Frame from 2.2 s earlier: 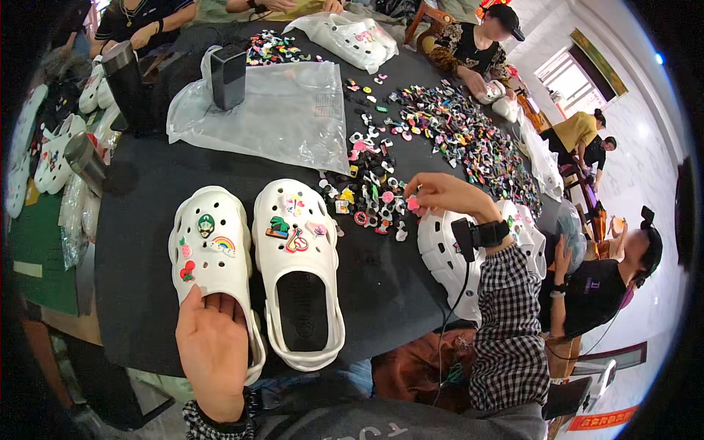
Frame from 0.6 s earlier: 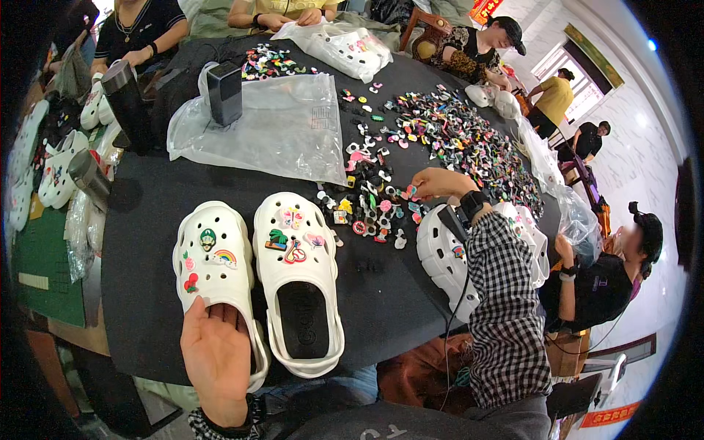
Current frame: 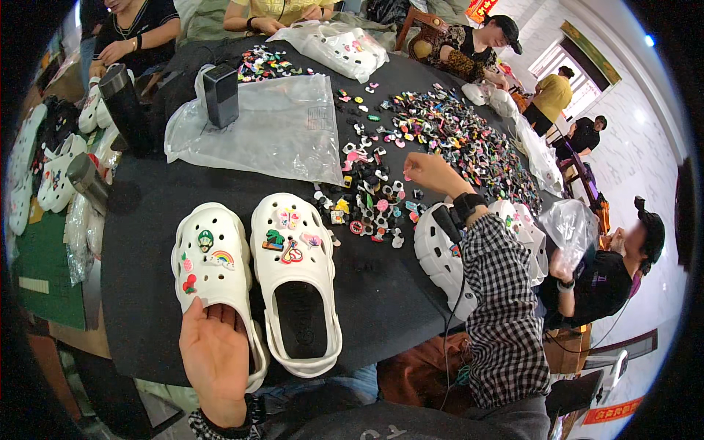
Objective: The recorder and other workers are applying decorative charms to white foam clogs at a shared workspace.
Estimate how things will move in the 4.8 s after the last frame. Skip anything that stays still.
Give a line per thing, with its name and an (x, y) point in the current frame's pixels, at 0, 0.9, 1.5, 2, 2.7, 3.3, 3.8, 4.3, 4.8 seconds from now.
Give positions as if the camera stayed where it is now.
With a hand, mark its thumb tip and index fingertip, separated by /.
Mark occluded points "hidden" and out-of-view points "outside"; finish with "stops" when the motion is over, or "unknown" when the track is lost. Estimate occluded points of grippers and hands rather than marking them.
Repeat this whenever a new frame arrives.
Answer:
pink shoe charm: hidden hidden (424, 169) (304, 220) (214, 277) (212, 281) hidden hidden hidden
white clog with rainbow and cherry charms: (215, 277) (216, 278) (219, 278) (211, 285) (205, 293) (210, 290) (198, 268) (208, 257) (207, 251)
left hand: (194, 300)/(208, 281) (195, 301)/(209, 281) (198, 301)/(213, 280) (213, 299)/(222, 278) (218, 297)/(224, 274) (218, 299)/(224, 276) (205, 307)/(218, 288) (194, 304)/(209, 281) (192, 308)/(205, 286)
right hand: (411, 172)/(409, 172) (401, 188)/(411, 184) (418, 174)/(416, 174) (311, 218)/(302, 212) (216, 268)/(209, 262) (242, 306)/(211, 276) (224, 295)/(220, 286) (217, 301)/(217, 291) (210, 292)/(208, 276)

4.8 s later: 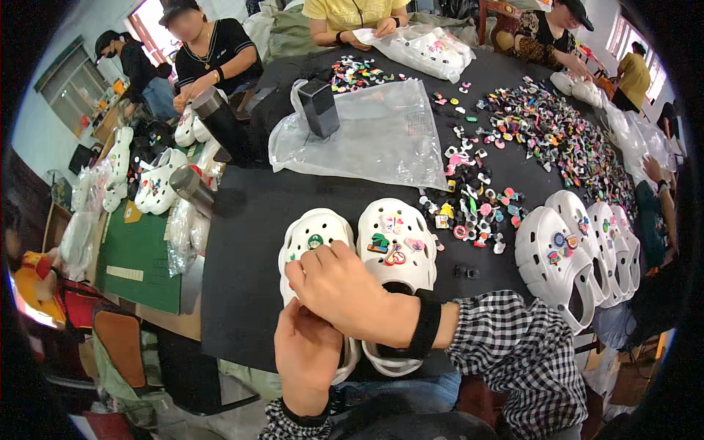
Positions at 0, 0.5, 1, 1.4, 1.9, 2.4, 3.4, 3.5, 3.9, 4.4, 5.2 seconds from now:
white clog with rainbow and cherry charms: (310, 253) (309, 253) (309, 271) (299, 284) (298, 281) (310, 285) (365, 261) (361, 265) (347, 270) (307, 327) (177, 146)
white clog with green and pink charms: (396, 280) (396, 280) (396, 280) (396, 280) (396, 280) (388, 279) (402, 300) (409, 300) (395, 308) (399, 347) (211, 154)
left hand: (291, 303)/(306, 284) (290, 306)/(307, 286) (286, 301)/(305, 285) (293, 302)/(305, 295) (276, 334)/(301, 306) (242, 364)/(246, 341) (310, 380)/(259, 345) (307, 379)/(257, 345) (308, 377)/(259, 345) (235, 438)/(202, 400) (221, 377)/(220, 363)
right hand: (310, 290)/(309, 275) (313, 296)/(313, 283) (306, 298)/(305, 277) (340, 250)/(336, 235) (390, 332)/(385, 302) (365, 363)/(342, 342) (306, 344)/(314, 328) (329, 358)/(318, 326) (324, 378)/(292, 334) (185, 409)/(207, 398) (134, 194)/(132, 175)

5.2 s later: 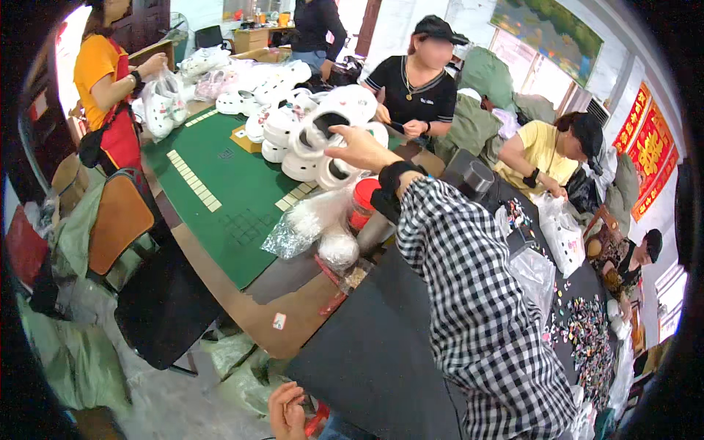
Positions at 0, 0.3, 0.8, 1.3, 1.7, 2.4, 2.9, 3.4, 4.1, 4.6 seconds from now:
white clog with rainbow and cherry charms: (328, 126) (366, 134) (366, 134) (366, 134) (366, 134) (366, 134) (366, 134) (366, 134) hidden hidden
white clog with green and pink charms: (350, 163) (393, 135) (393, 135) (393, 135) (393, 135) (393, 135) (393, 135) (393, 135) hidden hidden
pair of white clogs with round blue charms: (553, 420) (553, 420) (553, 420) (553, 420) (548, 421) (540, 435) (531, 407) (318, 314) (346, 138) (364, 157)
left hand: (297, 404)/(298, 387) (299, 398)/(301, 383) (392, 401)/(404, 391) (430, 413)/(439, 405) (459, 420)/(465, 414) (457, 423)/(463, 419) (433, 428)/(448, 421) (417, 405)/(424, 392) (423, 399)/(428, 391) (409, 392)/(416, 388)
right hand: (324, 148)/(330, 128) (417, 152)/(406, 135) (613, 407)/(615, 397) outside outside outside outside/(561, 434) (428, 369)/(417, 354) (342, 125)/(349, 127) (625, 349)/(623, 337)

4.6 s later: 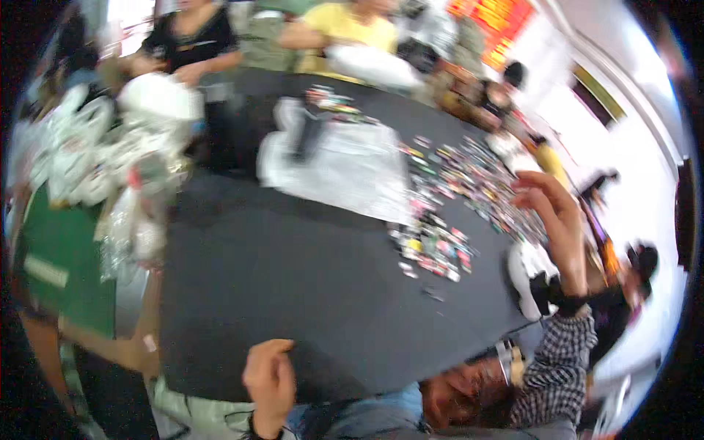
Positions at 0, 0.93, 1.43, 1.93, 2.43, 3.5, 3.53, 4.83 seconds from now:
pair of white clogs with small colorful charms: (530, 275) (531, 284) (532, 263) (192, 88) (96, 139) (102, 133) stops
white foam clog: hidden hidden hidden hidden hidden (102, 286) (105, 287) (49, 147)
left hand: (280, 355)/(285, 347) (280, 349)/(283, 339) (305, 350)/(305, 340) (316, 356)/(310, 342) (308, 360)/(306, 350) (98, 320)/(80, 319) (100, 316)/(82, 313) (133, 322)/(126, 316)
right hand: (537, 192)/(523, 176) (538, 296)/(539, 291) (553, 286)/(546, 282) (219, 104)/(203, 113) (76, 113)/(88, 101) (226, 330)/(202, 320) (199, 322)/(178, 311) (73, 140)/(64, 113)

